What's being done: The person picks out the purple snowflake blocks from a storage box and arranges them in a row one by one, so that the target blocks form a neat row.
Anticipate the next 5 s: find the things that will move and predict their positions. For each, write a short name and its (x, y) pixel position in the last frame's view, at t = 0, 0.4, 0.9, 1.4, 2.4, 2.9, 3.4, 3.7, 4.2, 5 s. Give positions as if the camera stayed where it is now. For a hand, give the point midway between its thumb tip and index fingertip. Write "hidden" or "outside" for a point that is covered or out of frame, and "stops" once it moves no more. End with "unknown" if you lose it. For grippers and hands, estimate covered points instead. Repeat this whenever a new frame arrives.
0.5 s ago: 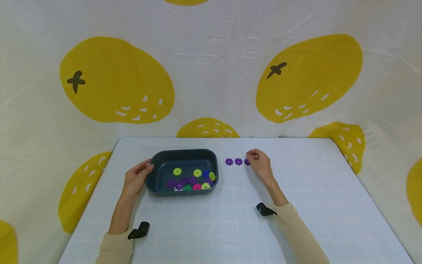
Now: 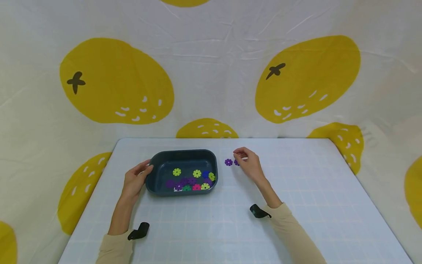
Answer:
purple snowflake block: (208, 182) (208, 182) (208, 182) (208, 182) hidden hidden hidden (203, 181) (207, 174) (216, 163)
right hand: (233, 154) (223, 155) (211, 160) (202, 170) (203, 183) (200, 183) (199, 184) (199, 187) (203, 175) (216, 164)

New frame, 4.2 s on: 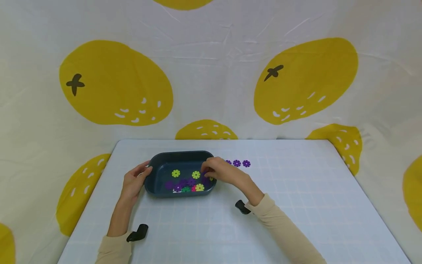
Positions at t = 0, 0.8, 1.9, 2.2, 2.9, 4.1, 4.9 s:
purple snowflake block: (206, 175) (215, 165) (240, 158) (244, 159) (253, 161) (255, 163) (256, 164)
right hand: (202, 176) (214, 165) (239, 161) (243, 159) (253, 159) (256, 161) (257, 162)

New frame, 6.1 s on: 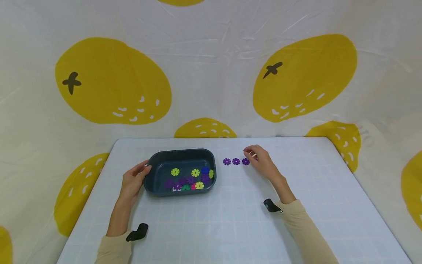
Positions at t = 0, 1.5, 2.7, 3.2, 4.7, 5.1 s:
purple snowflake block: (191, 180) (191, 180) (191, 180) (190, 180) (211, 155) (226, 152)
right hand: (244, 154) (208, 159) (188, 175) (186, 180) (210, 154) (226, 151)

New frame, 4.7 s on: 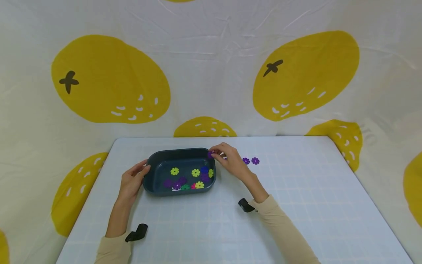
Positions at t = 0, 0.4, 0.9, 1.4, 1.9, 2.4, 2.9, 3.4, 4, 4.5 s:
purple snowflake block: (211, 155) (226, 151) (241, 153) (252, 155) (262, 159) (264, 160) stops
right hand: (210, 154) (226, 150) (242, 152) (253, 154) (264, 157) (266, 158) (266, 159) (262, 156) (243, 155) (228, 156)

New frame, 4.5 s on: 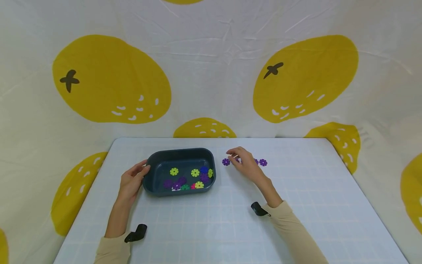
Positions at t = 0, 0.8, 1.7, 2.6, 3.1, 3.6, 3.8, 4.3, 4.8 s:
purple snowflake block: (204, 177) (204, 177) hidden (202, 177) (203, 174) (206, 167) (209, 162) (220, 157) (233, 154)
right hand: (228, 157) (205, 166) (196, 179) (200, 180) (200, 176) (205, 169) (208, 164) (219, 159) (233, 156)

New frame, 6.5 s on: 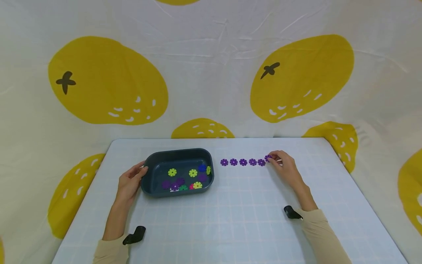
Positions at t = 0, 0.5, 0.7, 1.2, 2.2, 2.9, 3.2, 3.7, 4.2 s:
right hand: (270, 159) (272, 160) (272, 160) (271, 160) (273, 162) (264, 156) (253, 155) (232, 155) (212, 157)

